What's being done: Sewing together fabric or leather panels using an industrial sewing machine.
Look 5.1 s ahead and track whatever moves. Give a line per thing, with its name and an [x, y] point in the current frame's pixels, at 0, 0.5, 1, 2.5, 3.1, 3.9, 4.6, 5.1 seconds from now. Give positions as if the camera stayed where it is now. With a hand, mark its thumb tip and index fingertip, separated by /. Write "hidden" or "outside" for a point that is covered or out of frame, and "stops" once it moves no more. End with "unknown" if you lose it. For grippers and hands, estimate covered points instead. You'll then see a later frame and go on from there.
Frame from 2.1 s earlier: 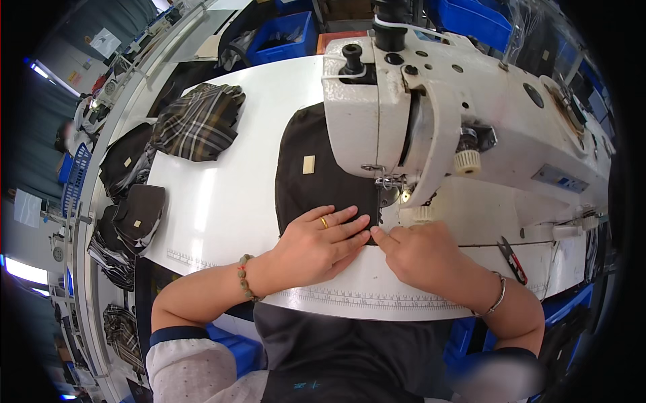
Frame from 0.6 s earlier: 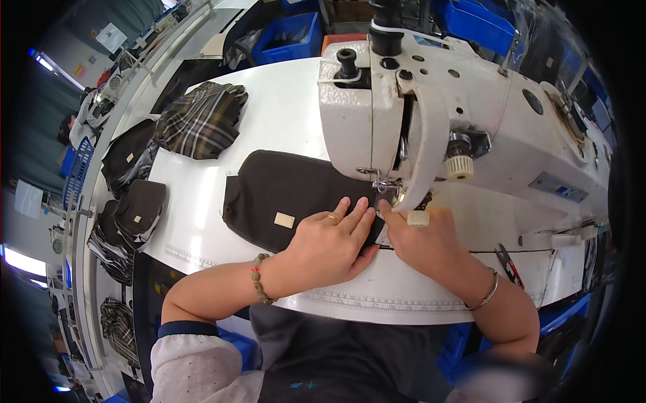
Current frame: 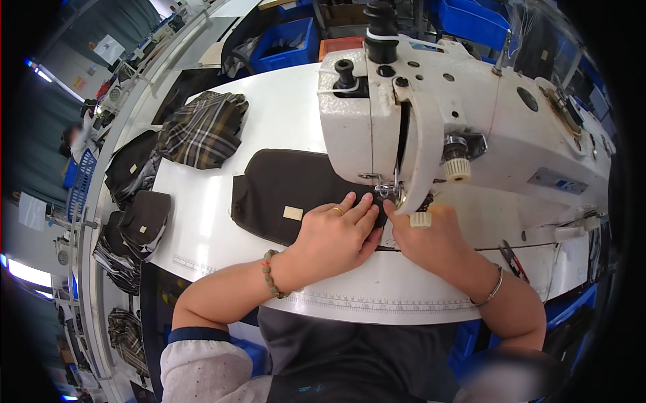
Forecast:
dark brown stitched panel with gold tag: [305, 193] [299, 195] [363, 268] hidden hidden hidden hidden hidden
plaid fabric panel: [204, 131] [204, 131] [204, 131] [204, 131] [201, 142] [259, 247] [289, 256] [315, 281]
left hand: [372, 231]/[374, 205] [361, 229]/[360, 214] [337, 305]/[343, 297] [289, 230]/[286, 212] [238, 171]/[229, 169] [350, 298]/[323, 230] [172, 197]/[184, 185] [167, 196]/[171, 191]
right hand: [401, 224]/[391, 207] [393, 227]/[384, 213] [410, 297]/[401, 289] [565, 349]/[569, 342] [372, 284]/[374, 271] [362, 258]/[367, 204] [360, 251]/[370, 254] [370, 254]/[359, 254]

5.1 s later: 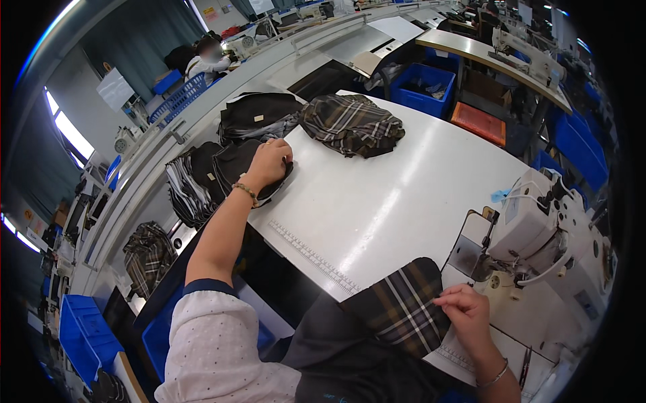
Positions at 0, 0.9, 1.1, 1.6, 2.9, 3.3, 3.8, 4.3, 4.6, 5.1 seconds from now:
plaid fabric panel: [399, 307] [417, 308] [429, 309] [447, 279] hidden hidden hidden hidden hidden hidden
dark brown panel with gold tag and grey backing: [242, 166] [194, 235] [373, 357] [411, 335] [424, 323] [423, 324] [423, 325] [419, 329] stops
left hand: [280, 162]/[287, 160] [251, 110]/[260, 156] [412, 314]/[401, 313] [424, 293]/[422, 275] [447, 300]/[438, 290] [448, 302]/[436, 293] [450, 306]/[439, 295] [445, 310]/[446, 306] [443, 312]/[444, 307] [448, 314]/[450, 301]
right hand: [443, 307]/[437, 303] [454, 292]/[447, 288] [450, 292]/[443, 284] [435, 310]/[443, 305] [459, 309]/[468, 310] [461, 310]/[471, 313] [459, 313]/[467, 315] [457, 312]/[463, 313] stops

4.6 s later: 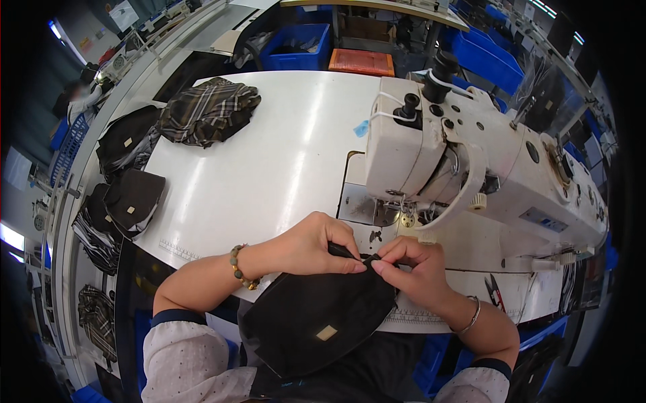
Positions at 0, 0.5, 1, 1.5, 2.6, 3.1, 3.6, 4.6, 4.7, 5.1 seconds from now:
plaid fabric panel: hidden hidden hidden hidden [311, 259] [313, 248] [358, 232] [244, 206] stops
dark brown panel with gold tag and grey backing: [319, 310] [318, 312] [303, 301] [306, 298] [305, 226] [309, 217] [295, 190] [298, 182] [298, 182] [301, 189]
left hand: [358, 272]/[357, 266] [364, 273]/[362, 258] [347, 252]/[345, 247] [343, 242]/[339, 240] [364, 195]/[377, 183] [364, 184]/[380, 168] [332, 240]/[354, 215] [356, 218]/[360, 210] [357, 219]/[363, 212] [351, 235]/[366, 224]
right hand: [376, 267]/[382, 267] [373, 268]/[379, 268] [371, 275]/[377, 270] [371, 274]/[383, 275] [377, 246]/[368, 231] [384, 235]/[372, 218] [385, 237]/[373, 217] [377, 261]/[363, 245] stops

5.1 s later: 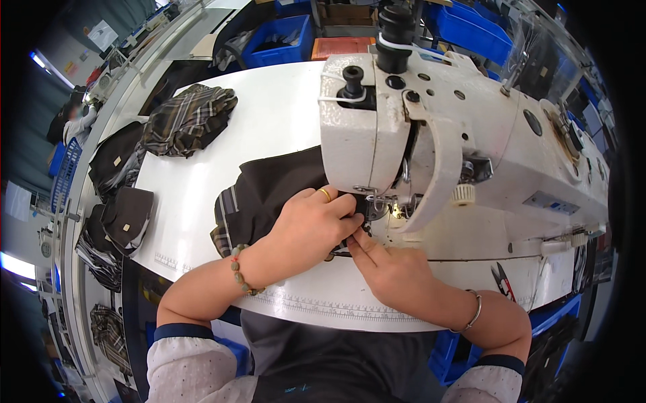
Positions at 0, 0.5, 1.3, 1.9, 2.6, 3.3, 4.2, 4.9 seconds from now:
plaid fabric panel: [224, 217] [225, 218] [227, 216] [269, 292] hidden hidden hidden hidden
dark brown panel with gold tag and grey backing: [283, 189] [285, 192] [286, 191] [287, 202] [293, 218] [306, 219] [306, 206] [306, 221]
left hand: [340, 232]/[356, 219] [338, 233]/[354, 220] [347, 223]/[358, 205] [328, 234]/[348, 213] [344, 243]/[359, 215] [330, 266]/[352, 226] [343, 253]/[361, 214] [329, 289]/[351, 252]
right hand: [370, 262]/[358, 240] [370, 265]/[359, 242] [378, 249]/[363, 224] [342, 283]/[341, 243] [346, 290]/[354, 254] [339, 298]/[348, 271] [362, 269]/[358, 254] [360, 293]/[354, 275]

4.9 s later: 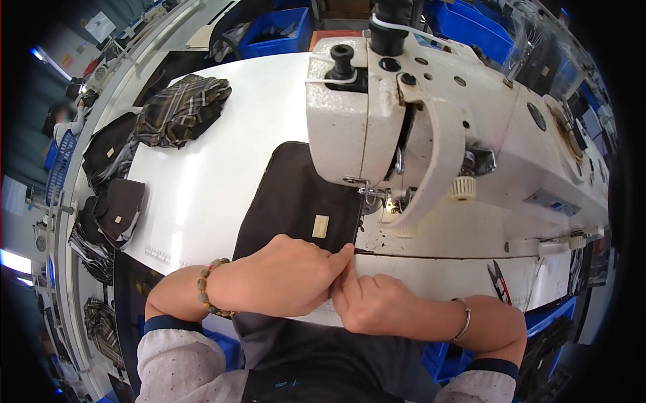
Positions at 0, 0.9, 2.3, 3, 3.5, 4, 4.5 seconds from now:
dark brown panel with gold tag and grey backing: [298, 214] [298, 184] [296, 155] [296, 155] [296, 154] [298, 150] [298, 146]
left hand: [320, 285]/[343, 247] [323, 254]/[337, 239] [338, 220]/[352, 209] [335, 228]/[351, 215] [336, 235]/[350, 220] [342, 222]/[355, 207] [340, 212]/[350, 200]
right hand: [352, 289]/[347, 271] [360, 266]/[353, 249] [364, 247]/[360, 233] [358, 256]/[353, 245] [355, 265]/[346, 244] [356, 252]/[349, 235] [358, 255]/[341, 232]

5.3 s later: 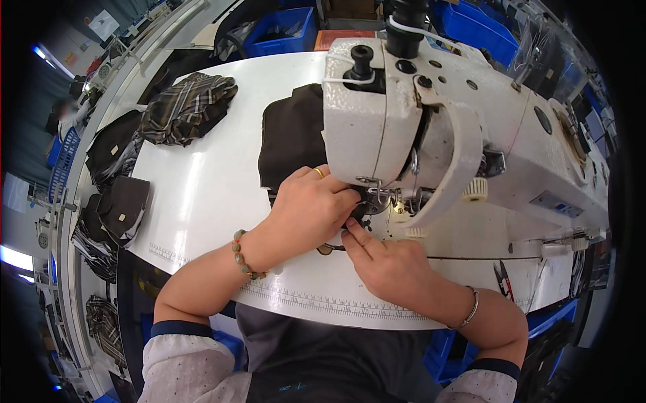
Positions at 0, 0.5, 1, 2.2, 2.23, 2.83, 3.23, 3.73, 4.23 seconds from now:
plaid fabric panel: [272, 195] [274, 202] [276, 216] hidden hidden hidden [322, 242] [328, 243] [334, 244]
dark brown panel with gold tag and grey backing: [303, 144] [301, 149] [300, 154] [283, 182] [283, 182] [281, 179] [269, 160] [282, 278] [283, 281]
left hand: [344, 215]/[349, 202] [342, 224]/[352, 213] [349, 226]/[349, 218] [339, 241]/[359, 219] [340, 242]/[360, 219] [347, 229]/[365, 203] [336, 195]/[332, 182] [331, 238]/[331, 201] [319, 248]/[323, 231]
right hand: [363, 255]/[352, 235] [364, 254]/[353, 235] [365, 255]/[358, 242] [363, 268]/[358, 251] [363, 269]/[358, 251] [366, 253]/[363, 240] [353, 255]/[356, 231] [350, 268]/[361, 245] [357, 265]/[364, 254]

